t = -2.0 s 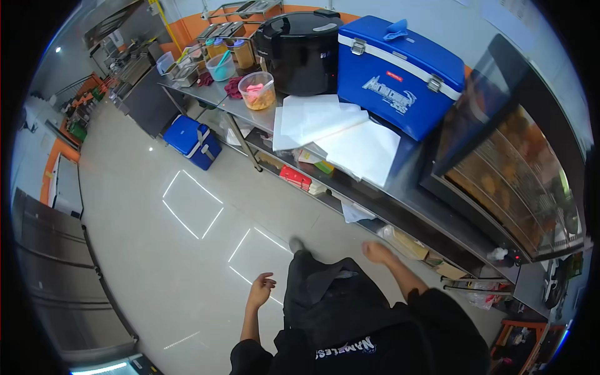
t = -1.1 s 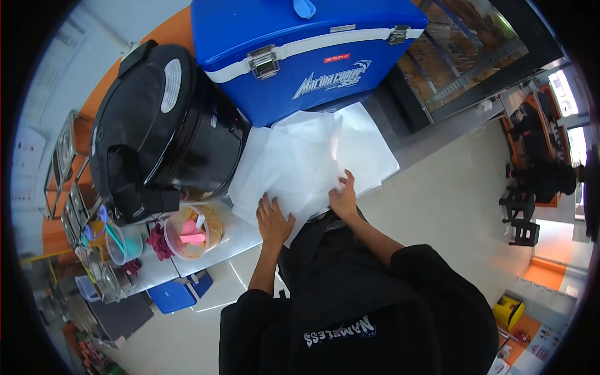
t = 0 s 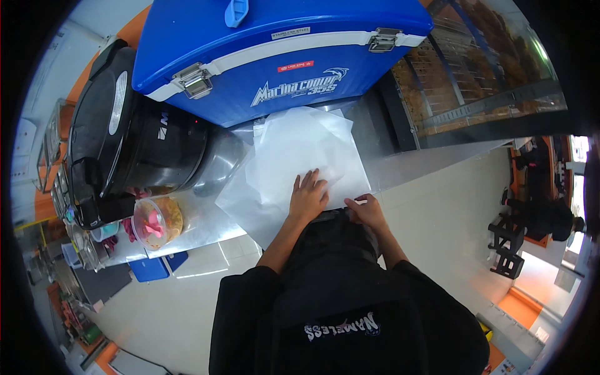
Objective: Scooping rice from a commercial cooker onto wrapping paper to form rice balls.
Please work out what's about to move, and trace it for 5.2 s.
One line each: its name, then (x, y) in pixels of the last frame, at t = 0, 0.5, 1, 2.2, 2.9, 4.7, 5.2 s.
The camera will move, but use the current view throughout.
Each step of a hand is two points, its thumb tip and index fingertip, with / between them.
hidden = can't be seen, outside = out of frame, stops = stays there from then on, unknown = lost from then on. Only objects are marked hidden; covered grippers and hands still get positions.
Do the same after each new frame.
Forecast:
stack of loose white wrapping papers: (295, 164) (301, 160) (318, 155) (282, 184) (285, 178) (309, 169) (314, 163)
plastic-wrapped pack of white paper: (321, 164) (294, 165) stops
left hand: (324, 190)/(322, 179) (281, 180)/(262, 185) (300, 170)/(292, 168) (260, 211)/(255, 211) (259, 201)/(249, 198) (333, 207)/(329, 205) (334, 200)/(329, 198)
right hand: (351, 202)/(360, 197) (329, 134)/(333, 111) (353, 134)/(357, 117) (326, 168)/(326, 159) (322, 164)/(320, 150) (341, 140)/(334, 118) (352, 166)/(370, 137)

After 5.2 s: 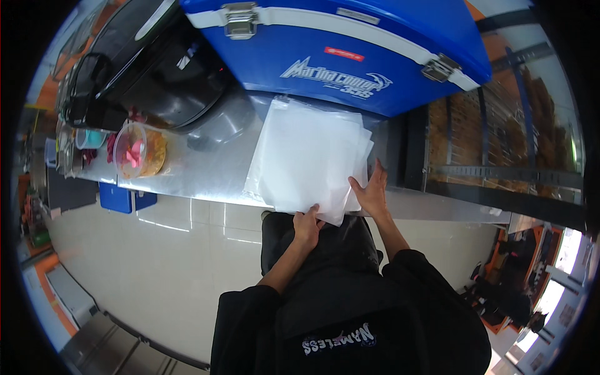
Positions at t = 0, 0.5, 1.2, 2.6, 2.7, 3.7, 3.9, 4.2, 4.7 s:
stack of loose white wrapping papers: (314, 161) (321, 159) (318, 156) (319, 163) (320, 164) (324, 166) (323, 165) (320, 169) (325, 166)
left hand: (318, 205)/(314, 201) (307, 212)/(304, 210) (284, 176)/(273, 158) (322, 131)/(322, 106) (324, 132)/(326, 107) (311, 131)/(321, 131) (318, 132)/(331, 128) (331, 136)/(334, 121) (303, 150)/(271, 127)
right hand: (349, 180)/(378, 159) (358, 181)/(373, 162) (358, 166)/(378, 151) (340, 193)/(357, 172) (341, 194)/(360, 174) (350, 199)/(353, 191) (352, 188)/(356, 180) (349, 166)/(355, 162) (364, 167)/(361, 164)

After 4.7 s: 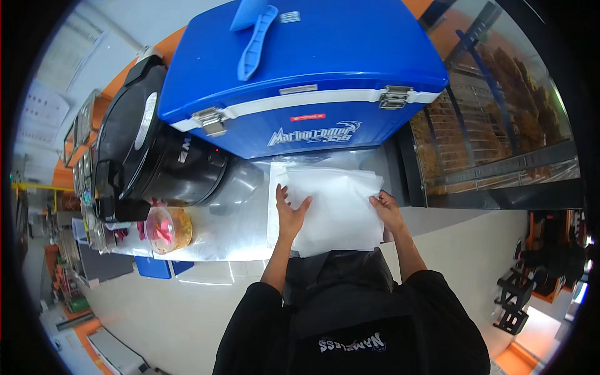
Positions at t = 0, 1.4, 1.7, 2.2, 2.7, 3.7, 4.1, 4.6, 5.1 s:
stack of loose white wrapping papers: (334, 208) (322, 201) (321, 205) (325, 206) (325, 185) (323, 192) (307, 191) (300, 207) (303, 200)
left hand: (309, 200)/(277, 186) (300, 220)/(290, 215) (299, 226)/(287, 218) (300, 216)/(285, 213) (295, 207)/(290, 200) (287, 192)/(285, 177) (284, 187)/(286, 182) (291, 189)/(296, 187) (292, 191)/(293, 186)
right hand: (369, 198)/(366, 195) (354, 195)/(356, 191) (356, 198)/(364, 187) (349, 204)/(360, 199) (357, 197)/(360, 186) (351, 205)/(357, 180) (332, 214)/(334, 191) (335, 193)/(322, 178) (338, 196)/(357, 191)

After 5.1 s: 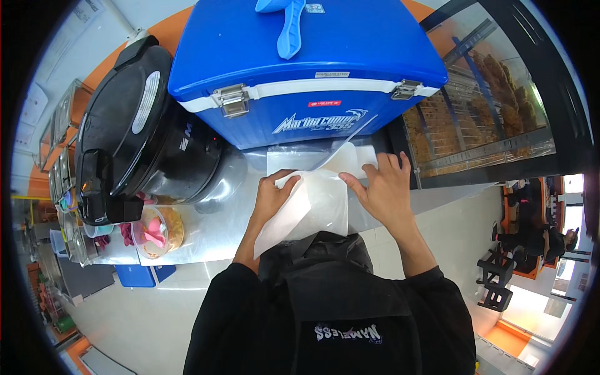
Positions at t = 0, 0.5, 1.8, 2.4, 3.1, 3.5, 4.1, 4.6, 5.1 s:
stack of loose white wrapping papers: (311, 186) (321, 170) (315, 158) (311, 164) (311, 165) (307, 170) (307, 183) (299, 187) (291, 187)
left hand: (297, 178)/(297, 174) (298, 178)/(299, 171) (278, 172)/(274, 167) (282, 169)/(277, 163) (292, 174)/(284, 167) (285, 178)/(277, 172) (274, 196)/(262, 184) (269, 193)/(270, 180) (256, 198)/(262, 190)
right hand: (351, 178)/(368, 174) (400, 149)/(414, 134) (345, 172)/(343, 167) (338, 171)/(341, 163) (336, 174)/(339, 168) (342, 180)/(341, 175) (328, 211)/(333, 211) (320, 208)/(319, 215) (314, 211)/(319, 210)

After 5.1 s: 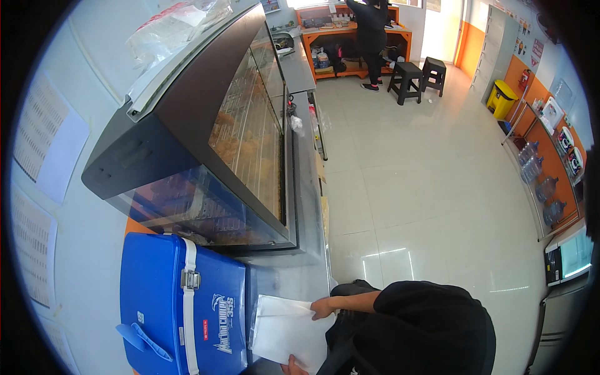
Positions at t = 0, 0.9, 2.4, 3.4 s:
stack of loose white wrapping papers: (289, 333) (289, 329) (298, 346) (286, 347)
left hand: (294, 360)/(289, 353) (291, 354)/(285, 361) (275, 359)/(267, 351) (271, 351)/(255, 349)
right hand: (310, 321)/(313, 312) (308, 308)/(308, 303) (322, 338)/(327, 337) (318, 332)/(330, 331)

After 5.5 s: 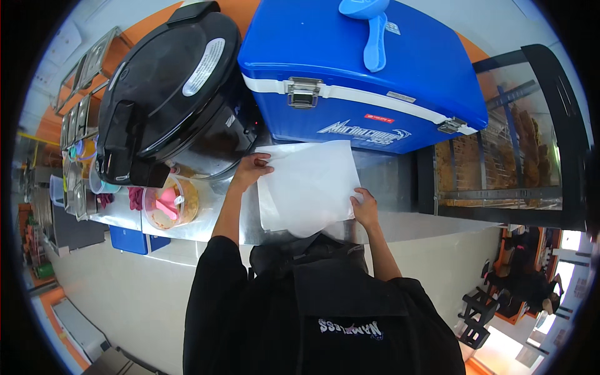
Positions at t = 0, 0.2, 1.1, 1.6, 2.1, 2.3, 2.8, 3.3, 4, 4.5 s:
left hand: (273, 170)/(270, 159) (269, 162)/(265, 150) (257, 160)/(258, 151) (273, 189)/(261, 172) (266, 190)/(264, 177) (267, 188)/(266, 175) (303, 207)/(303, 189) (308, 208)/(307, 188) (313, 206)/(312, 186) (251, 256)/(251, 246)
right hand: (352, 197)/(356, 189) (348, 204)/(354, 194) (338, 214)/(345, 203) (328, 208)/(339, 188) (321, 206)/(331, 186) (324, 205)/(334, 185) (329, 204)/(337, 185) (333, 202)/(340, 183) (338, 197)/(345, 178) (339, 196)/(346, 177)

